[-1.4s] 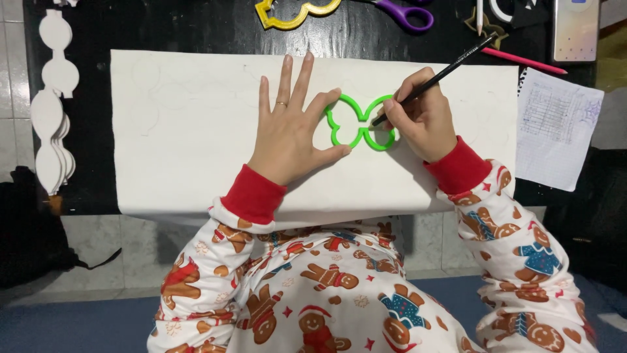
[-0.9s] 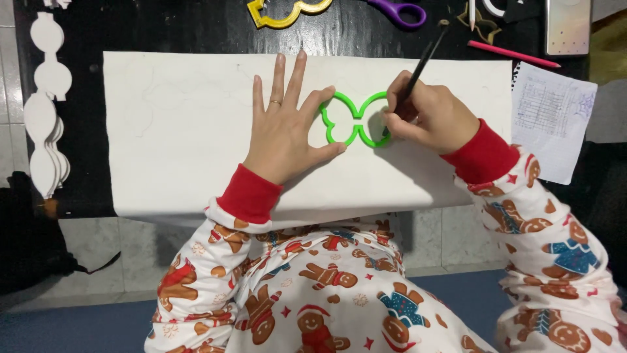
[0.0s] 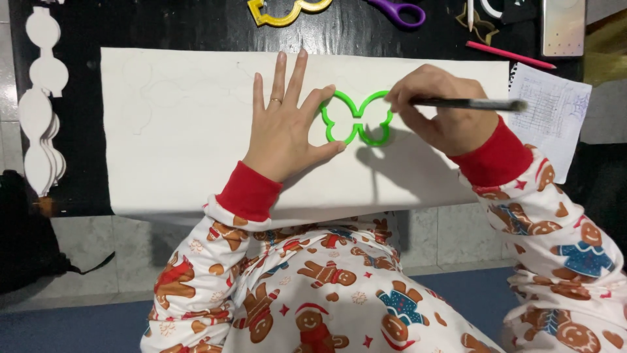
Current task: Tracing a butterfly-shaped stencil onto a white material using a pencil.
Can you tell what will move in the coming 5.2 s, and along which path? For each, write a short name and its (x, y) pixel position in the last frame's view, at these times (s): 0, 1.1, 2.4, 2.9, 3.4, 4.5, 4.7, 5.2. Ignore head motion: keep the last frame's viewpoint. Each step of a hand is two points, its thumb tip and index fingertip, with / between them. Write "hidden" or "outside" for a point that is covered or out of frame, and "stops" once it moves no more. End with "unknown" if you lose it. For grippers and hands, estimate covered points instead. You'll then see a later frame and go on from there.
black pencil: (458, 103) (408, 128) (413, 141) (428, 136) (454, 119) (404, 87) (414, 63) (412, 65)
left hand: (341, 145)/(332, 95) (374, 147)/(382, 95) (374, 144)/(379, 97) (374, 144)/(379, 99) (375, 145)/(382, 97) (374, 142)/(382, 97) (377, 143)/(380, 97) (377, 143)/(374, 102)
right hand: (399, 95)/(403, 98) (375, 146)/(392, 92) (381, 113)/(389, 116) (382, 121)/(395, 122) (402, 107)/(420, 103) (390, 98)/(398, 93) (389, 96)/(397, 85) (389, 98)/(395, 89)

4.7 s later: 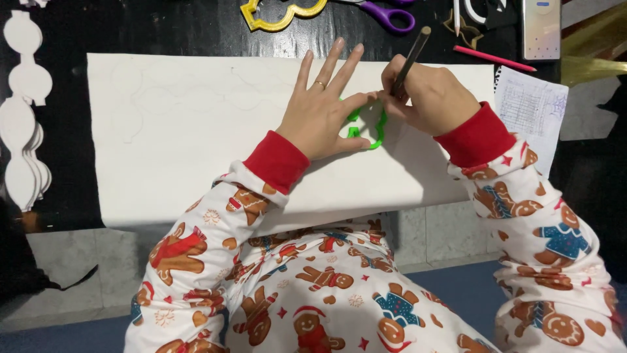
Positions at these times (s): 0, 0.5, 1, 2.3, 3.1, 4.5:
black pencil: (407, 66) (405, 68) (405, 68) (416, 79) (421, 60) (416, 174)
right hand: (383, 97)/(391, 87) (383, 100)/(388, 90) (383, 100)/(389, 94) (384, 112)/(388, 104) (383, 94)/(394, 90) (384, 141)/(395, 149)

